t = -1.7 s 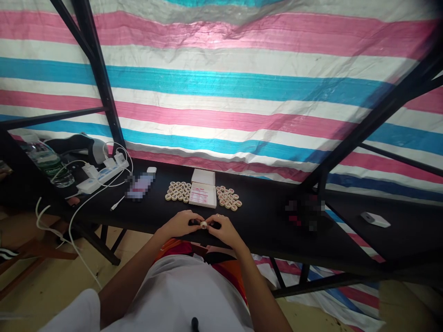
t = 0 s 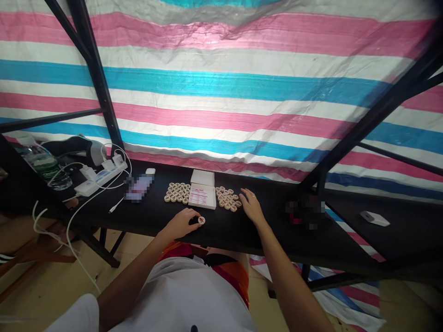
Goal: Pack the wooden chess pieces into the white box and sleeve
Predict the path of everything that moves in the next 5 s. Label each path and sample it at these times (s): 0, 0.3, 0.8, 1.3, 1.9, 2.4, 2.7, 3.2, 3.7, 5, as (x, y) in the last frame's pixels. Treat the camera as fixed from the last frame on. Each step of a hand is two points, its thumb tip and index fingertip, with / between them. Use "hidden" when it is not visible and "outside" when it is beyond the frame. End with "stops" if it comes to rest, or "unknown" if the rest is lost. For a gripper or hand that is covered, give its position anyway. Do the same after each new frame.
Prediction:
round wooden chess piece: hidden hidden (222, 190) (214, 201) (201, 218) stops
right hand: (240, 195)/(238, 190) (233, 187)/(228, 184) (227, 188)/(221, 188) (215, 204)/(211, 200) (205, 222)/(203, 220) (204, 221)/(203, 215) (203, 220)/(200, 218) (201, 222)/(202, 224) (203, 222)/(202, 221) (203, 222)/(205, 224)

